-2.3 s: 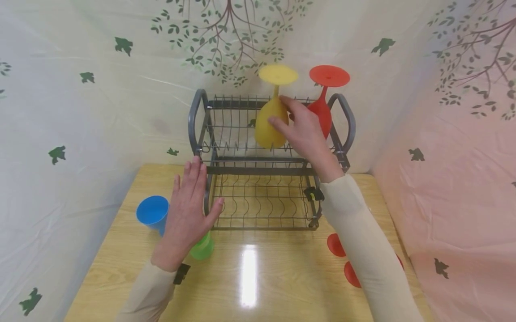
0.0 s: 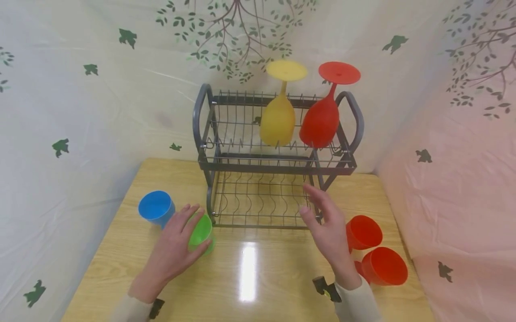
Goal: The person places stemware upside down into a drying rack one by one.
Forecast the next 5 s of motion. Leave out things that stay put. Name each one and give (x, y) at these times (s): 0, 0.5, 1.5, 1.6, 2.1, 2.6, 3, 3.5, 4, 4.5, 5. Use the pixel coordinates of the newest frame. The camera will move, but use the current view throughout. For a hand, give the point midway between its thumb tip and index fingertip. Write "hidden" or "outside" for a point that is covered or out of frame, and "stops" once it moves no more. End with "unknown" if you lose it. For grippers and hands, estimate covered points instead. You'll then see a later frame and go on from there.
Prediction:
green plastic wine glass: (202, 233) (202, 233) (204, 236) (204, 235) (206, 237) (216, 240) (227, 241) (238, 233) (242, 226) (249, 222) (256, 221)
left hand: (207, 225) (211, 229) (211, 232) (211, 232) (213, 233) (218, 233) (218, 228) (213, 219) (212, 216) (218, 213) (226, 214)
right hand: (304, 196) (287, 213) (285, 218) (286, 218) (287, 218) (288, 217) (292, 218) (295, 220) (295, 219) (289, 220) (284, 218)

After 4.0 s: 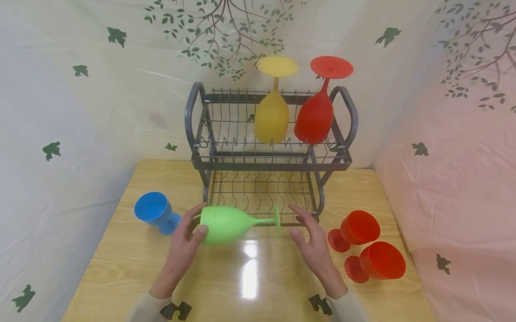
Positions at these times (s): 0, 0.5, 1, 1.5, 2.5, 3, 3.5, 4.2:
green plastic wine glass: (233, 224) (240, 219) (248, 218) (253, 217) (260, 219) (267, 216) (272, 214) (271, 210)
left hand: (207, 215) (213, 212) (221, 212) (226, 213) (235, 219) (231, 216) (217, 209) (202, 187)
right hand: (291, 216) (285, 217) (279, 216) (271, 215) (271, 217) (278, 216) (282, 213) (281, 207)

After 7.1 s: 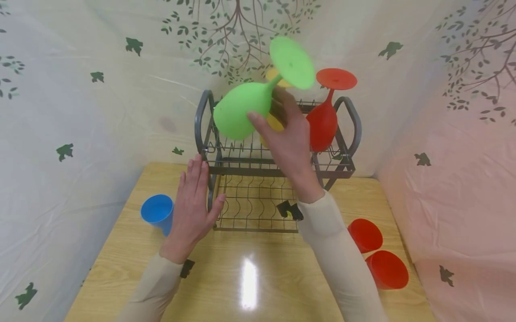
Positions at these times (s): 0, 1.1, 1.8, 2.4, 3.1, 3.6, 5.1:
green plastic wine glass: (252, 104) (234, 109) (232, 115) stops
right hand: (259, 99) (238, 102) (235, 107) (237, 106) (258, 109) (275, 124) (288, 181)

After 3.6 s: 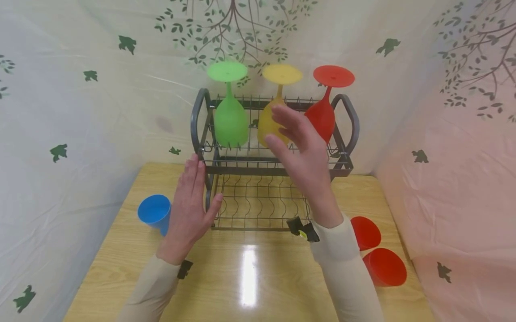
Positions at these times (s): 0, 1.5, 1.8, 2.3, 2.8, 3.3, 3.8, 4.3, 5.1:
blue plastic wine glass: (157, 214) (157, 214) (157, 214) (157, 214) (157, 214) (157, 214) (157, 214) (158, 212) (170, 223)
left hand: (211, 179) (203, 194) (198, 197) (181, 201) (175, 203) (170, 203) (172, 202) (171, 204) (168, 211)
right hand: (272, 123) (286, 181) (286, 190) (286, 203) (286, 215) (284, 225) (278, 232) stops

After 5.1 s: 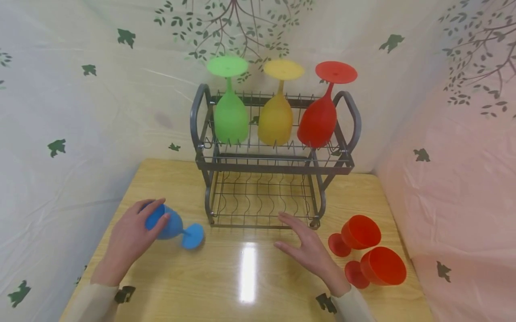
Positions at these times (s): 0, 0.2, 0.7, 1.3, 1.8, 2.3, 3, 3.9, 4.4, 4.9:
blue plastic wine glass: (169, 224) (175, 225) (189, 228) (212, 219) (223, 216) (234, 216) (248, 216) (256, 216) (278, 211) (292, 205)
left hand: (168, 208) (168, 208) (174, 208) (192, 203) (200, 202) (209, 203) (222, 205) (230, 206) (238, 216) (246, 227)
right hand: (277, 229) (279, 227) (284, 222) (285, 220) (280, 220) (274, 221) (265, 217) (268, 217) (289, 213) (301, 206)

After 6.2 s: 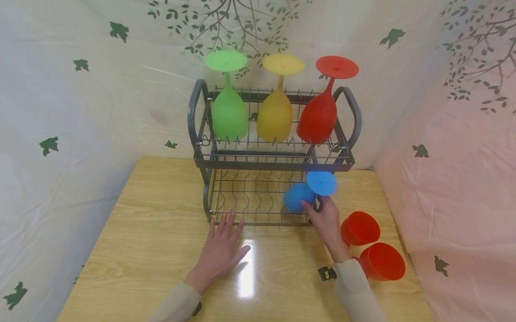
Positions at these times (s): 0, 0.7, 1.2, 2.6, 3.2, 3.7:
right hand: (308, 194) (304, 192) (302, 193) (340, 210) (368, 216) (374, 219)

